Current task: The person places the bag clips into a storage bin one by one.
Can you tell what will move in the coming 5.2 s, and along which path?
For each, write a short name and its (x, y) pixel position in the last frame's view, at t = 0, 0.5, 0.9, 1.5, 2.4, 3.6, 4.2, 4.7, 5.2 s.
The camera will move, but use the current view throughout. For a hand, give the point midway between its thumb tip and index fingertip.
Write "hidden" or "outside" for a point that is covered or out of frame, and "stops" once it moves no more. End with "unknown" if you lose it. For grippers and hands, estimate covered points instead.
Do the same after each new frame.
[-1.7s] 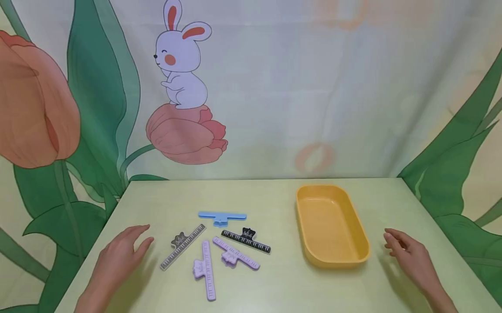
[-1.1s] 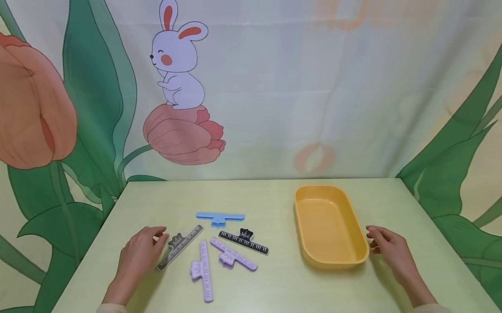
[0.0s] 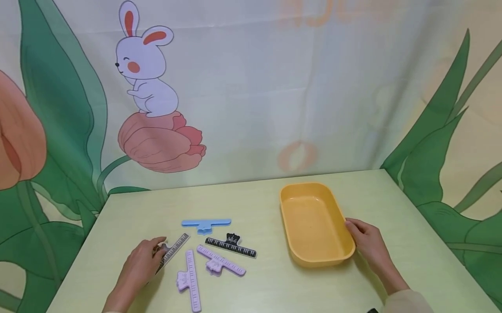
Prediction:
gray translucent piano-key bag clip: (169, 252) (168, 254) (165, 259) (165, 261) (163, 253) (155, 216) (149, 205) (154, 205) (170, 202)
left hand: (170, 235) (170, 236) (167, 241) (168, 245) (165, 241) (157, 204) (151, 196) (156, 194) (170, 192)

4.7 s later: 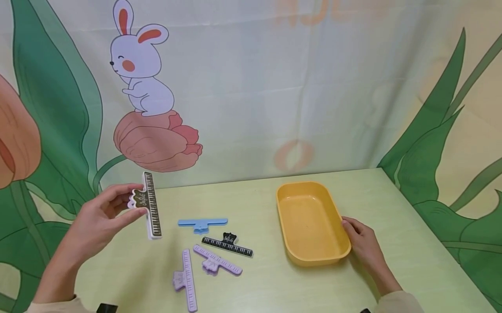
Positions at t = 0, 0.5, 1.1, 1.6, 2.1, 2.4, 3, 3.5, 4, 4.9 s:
gray translucent piano-key bag clip: (149, 204) (165, 201) (189, 199) (207, 198) (226, 198) (238, 199) (258, 198) (275, 199) (288, 201) (309, 204)
left hand: (151, 193) (166, 191) (187, 188) (205, 187) (222, 189) (234, 189) (252, 188) (266, 189) (278, 191) (298, 194)

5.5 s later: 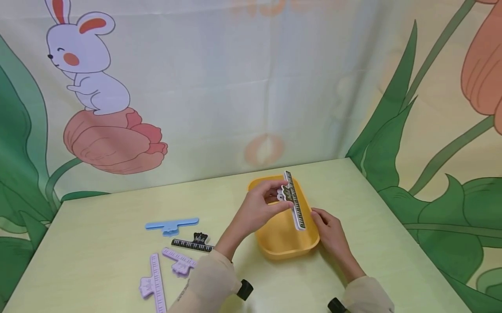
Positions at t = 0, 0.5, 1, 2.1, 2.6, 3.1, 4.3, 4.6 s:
gray translucent piano-key bag clip: (293, 199) (298, 197) (294, 200) (289, 212) (293, 216) (295, 216) (293, 221) (293, 221)
left hand: (280, 189) (284, 187) (282, 189) (280, 201) (284, 204) (287, 204) (284, 198) (284, 194)

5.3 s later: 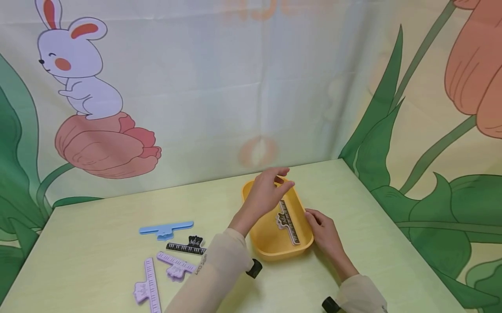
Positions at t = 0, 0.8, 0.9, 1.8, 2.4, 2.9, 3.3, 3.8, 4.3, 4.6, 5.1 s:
left hand: (281, 174) (282, 166) (282, 166) (255, 167) (233, 171) (213, 178) (198, 183) (181, 187) (174, 189) (174, 191) (179, 195)

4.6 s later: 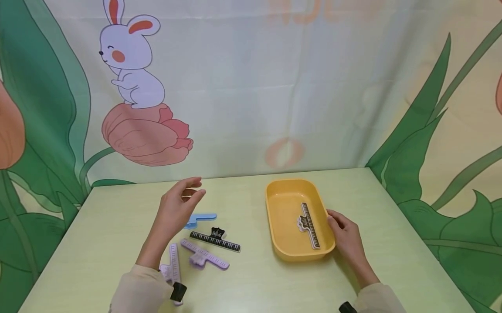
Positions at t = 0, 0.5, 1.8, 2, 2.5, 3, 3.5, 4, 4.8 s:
left hand: (203, 182) (207, 187) (215, 212) (216, 214) (219, 220) (220, 221) (219, 221) (219, 222) (218, 213)

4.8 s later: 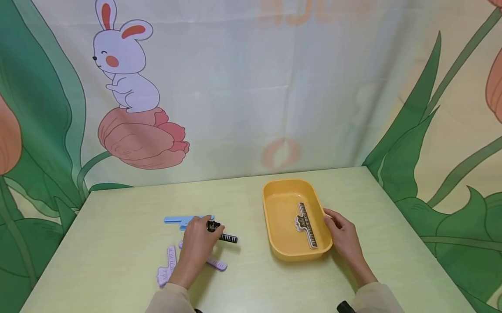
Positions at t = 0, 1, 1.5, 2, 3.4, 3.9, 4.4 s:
black piano-key bag clip: (214, 233) (211, 192) (211, 177) (210, 169) (220, 169) (235, 169) (253, 170)
left hand: (216, 215) (211, 177) (211, 163) (209, 156) (219, 155) (235, 157) (249, 157)

